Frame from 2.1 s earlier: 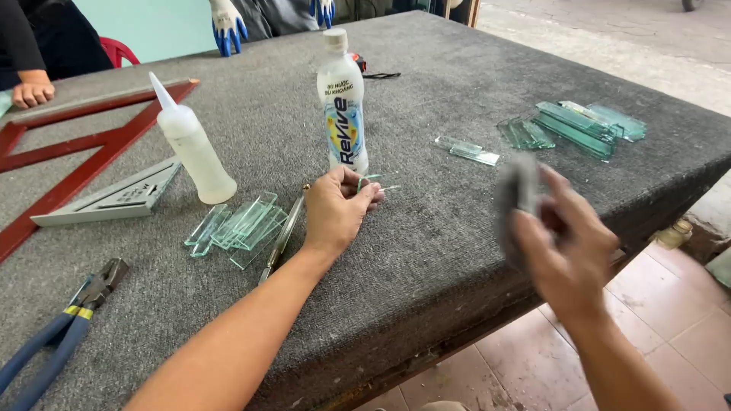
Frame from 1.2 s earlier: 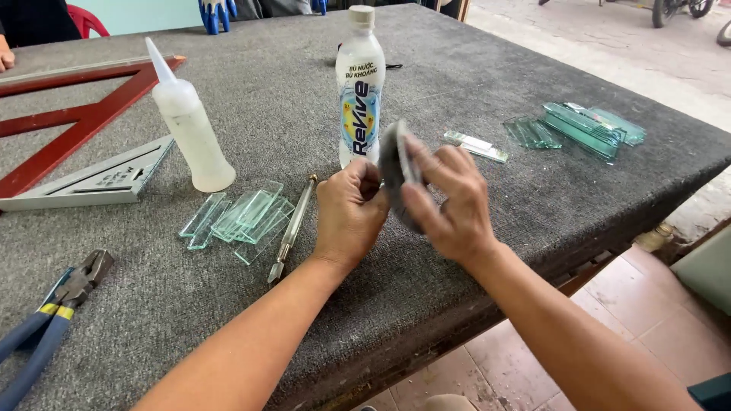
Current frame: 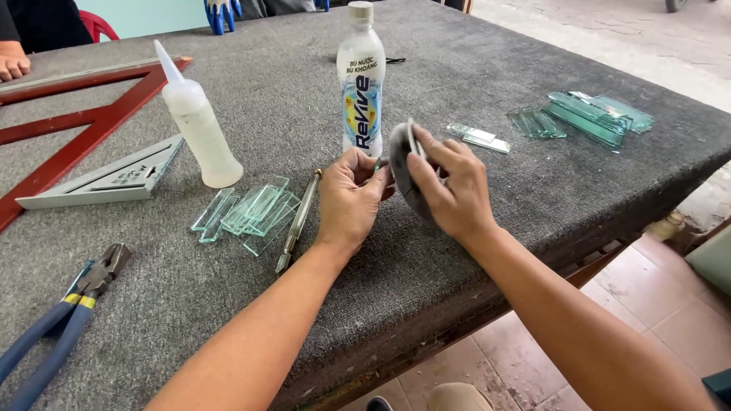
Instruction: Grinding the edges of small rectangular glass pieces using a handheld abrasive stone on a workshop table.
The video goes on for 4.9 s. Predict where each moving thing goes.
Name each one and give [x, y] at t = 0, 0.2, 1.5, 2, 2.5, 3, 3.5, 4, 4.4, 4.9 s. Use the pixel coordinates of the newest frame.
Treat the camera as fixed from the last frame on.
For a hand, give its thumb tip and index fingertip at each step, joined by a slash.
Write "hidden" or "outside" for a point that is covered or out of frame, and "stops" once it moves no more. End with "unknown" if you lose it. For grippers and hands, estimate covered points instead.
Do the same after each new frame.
round gray abrasive disc: [408, 167] [402, 167] [444, 163] [407, 189] [403, 178] [411, 167] [409, 170] [411, 168] [451, 158] [445, 158]
small rectangular glass piece: [380, 164] [378, 172] [392, 166] [380, 185] [379, 177] [379, 175] [380, 178] [383, 178] [392, 157] [390, 157]
left hand: [397, 164]/[391, 170] [403, 166]/[396, 174] [393, 164]/[385, 166] [391, 185]/[388, 189] [384, 175]/[384, 180] [381, 173]/[379, 181] [387, 178]/[379, 184] [385, 178]/[383, 181] [391, 164]/[377, 168] [383, 164]/[372, 169]
right hand: [414, 159]/[417, 126] [407, 167]/[409, 128] [447, 136]/[450, 118] [409, 178]/[402, 154] [409, 171]/[402, 148] [420, 163]/[418, 136] [417, 166]/[412, 138] [420, 162]/[416, 137] [446, 130]/[461, 122] [445, 134]/[454, 118]

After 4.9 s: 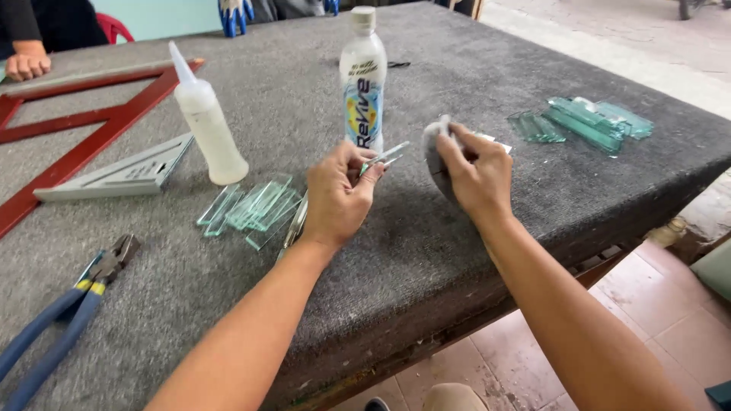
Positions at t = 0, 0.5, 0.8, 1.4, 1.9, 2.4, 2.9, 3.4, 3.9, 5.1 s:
round gray abrasive disc: [440, 160] [427, 156] [419, 156] [413, 152] [397, 162] [413, 164] [403, 176] [402, 175] [407, 172] [386, 195]
small rectangular glass piece: [385, 158] [366, 174] [391, 183] [392, 191] [388, 179] [385, 167] [379, 176] [382, 178] [385, 179] hidden
left hand: [379, 165]/[368, 169] [375, 165]/[376, 157] [396, 182]/[397, 165] [400, 181]/[412, 178] [395, 183]/[401, 176] [384, 168]/[393, 167] [384, 171]/[385, 175] [374, 173]/[384, 176] [373, 179]/[382, 182] [388, 154]/[400, 173]
right hand: [440, 137]/[448, 122] [434, 150]/[442, 116] [420, 156]/[435, 119] [408, 161]/[422, 125] [397, 179]/[403, 141] [418, 169]/[422, 128] [411, 174]/[409, 145] [414, 181]/[409, 156] [415, 171]/[410, 144] [393, 231]/[386, 171]

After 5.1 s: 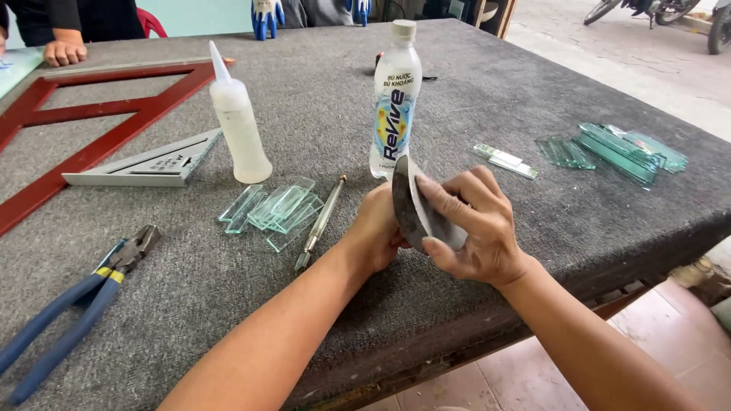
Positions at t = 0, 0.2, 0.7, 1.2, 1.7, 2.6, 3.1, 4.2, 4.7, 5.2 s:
round gray abrasive disc: [416, 208] [414, 202] [409, 209] [412, 206] [418, 195] [480, 164] [446, 175] [441, 177] [459, 176] [469, 167]
small rectangular glass piece: hidden hidden hidden hidden hidden [394, 178] [411, 181] [412, 184] [413, 175] [392, 181]
left hand: [419, 166]/[430, 186] [414, 171]/[427, 187] [409, 179]/[410, 200] [424, 189]/[431, 205] [418, 193]/[412, 204] [408, 169]/[402, 175] [430, 185]/[424, 195] [430, 189]/[416, 202] [431, 176]/[426, 182] [411, 172]/[396, 170]
right hand: [420, 245]/[417, 183] [427, 232]/[418, 176] [420, 240]/[416, 192] [418, 240]/[416, 184] [419, 227]/[422, 170] [491, 155]/[504, 124] [455, 172]/[456, 141] [450, 176]/[455, 144] [466, 156]/[469, 139] [476, 157]/[490, 128]

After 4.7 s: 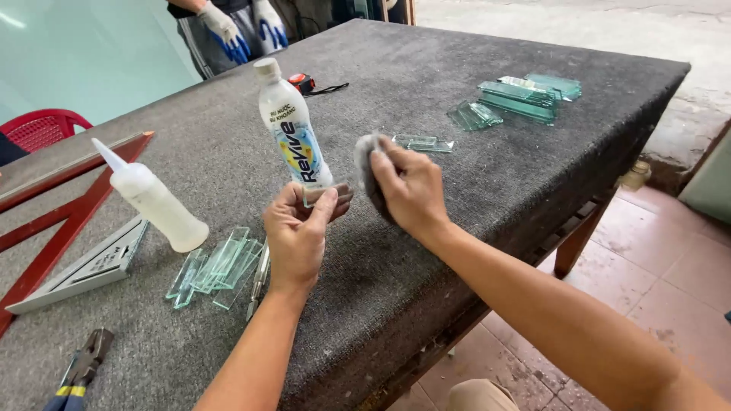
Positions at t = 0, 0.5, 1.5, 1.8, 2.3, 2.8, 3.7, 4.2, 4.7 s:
round gray abrasive disc: [372, 177] [376, 167] [356, 181] [356, 181] [381, 163] [384, 160] [357, 173] [355, 189] [369, 169]
small rectangular glass piece: [324, 194] [314, 204] [334, 202] [335, 205] [336, 210] [334, 210] [339, 205] hidden hidden
left hand: [340, 189]/[339, 195] [327, 190]/[314, 192] [341, 201]/[343, 192] [348, 205]/[351, 195] [336, 199]/[340, 188] [333, 197]/[344, 193] [345, 209]/[350, 200] [347, 215]/[349, 202] [349, 217]/[352, 216]
right hand: [368, 159]/[371, 140] [375, 157]/[383, 126] [351, 186]/[354, 149] [355, 188]/[358, 148] [378, 157]/[388, 126] [379, 152]/[388, 123] [355, 186]/[362, 148] [352, 191]/[356, 152] [361, 173]/[378, 132]

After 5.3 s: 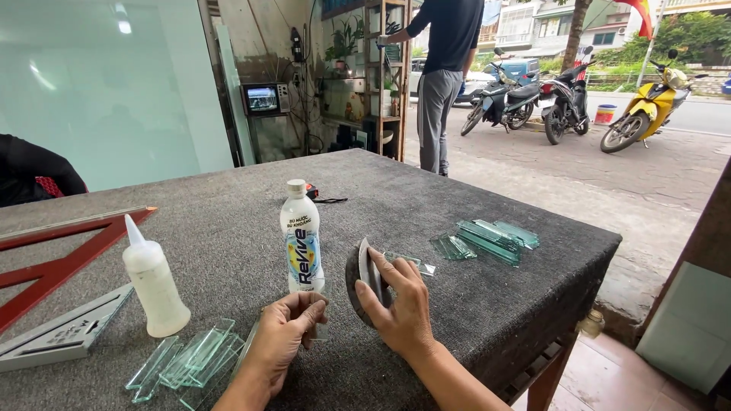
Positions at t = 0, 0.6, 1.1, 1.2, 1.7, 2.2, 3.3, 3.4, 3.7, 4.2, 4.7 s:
round gray abrasive disc: [363, 281] [344, 318] [341, 303] [338, 321] [358, 283] [330, 333] [385, 271] [366, 284] [361, 283] [384, 275] [363, 282]
small rectangular glass piece: [319, 320] [323, 320] [326, 327] [322, 329] [333, 318] [331, 293] [330, 317] [329, 320] [335, 312] [319, 315] [339, 307]
left hand: [325, 304]/[327, 303] [323, 306]/[326, 313] [325, 314]/[329, 317] [323, 315]/[327, 317] [336, 314]/[342, 317] [329, 309]/[337, 310] [327, 296]/[331, 317] [325, 292]/[329, 313] [333, 296]/[331, 317] [338, 314]/[334, 311] [354, 305]/[351, 313]
right hand: [362, 283]/[373, 248] [354, 339]/[339, 297] [351, 320]/[343, 286] [350, 346]/[333, 307] [361, 289]/[361, 259] [340, 365]/[325, 310] [389, 272]/[389, 245] [377, 286]/[371, 255] [367, 284]/[363, 252] [389, 269]/[392, 244] [365, 288]/[367, 255]

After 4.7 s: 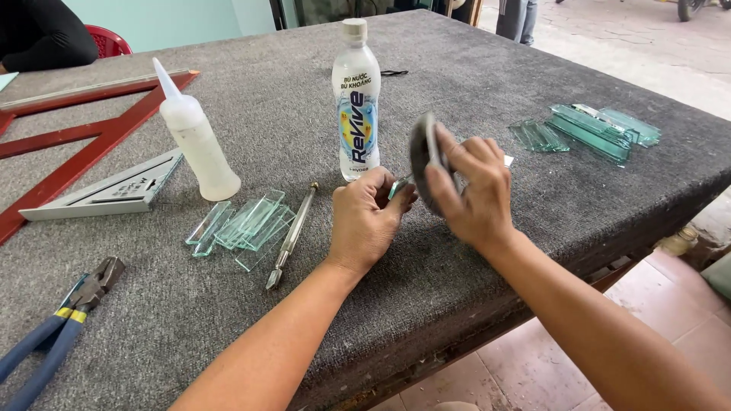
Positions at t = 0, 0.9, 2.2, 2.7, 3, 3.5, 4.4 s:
round gray abrasive disc: [428, 163] [416, 161] [407, 183] [426, 167] [423, 177] [422, 177] [451, 157]
small rectangular glass piece: [397, 188] [391, 192] [386, 190] [393, 185] [389, 192] [386, 188] [357, 199]
left hand: [416, 187]/[410, 196] [408, 193]/[402, 206] [396, 190]/[393, 194] [390, 193]/[397, 185] [382, 193]/[387, 191] [378, 197]/[384, 196] [356, 198]/[349, 192]
right hand: [430, 170]/[436, 130] [419, 175]/[423, 144] [416, 198]/[413, 154] [430, 169]/[431, 139] [429, 166]/[418, 140] [432, 173]/[419, 142] [453, 151]/[459, 123]

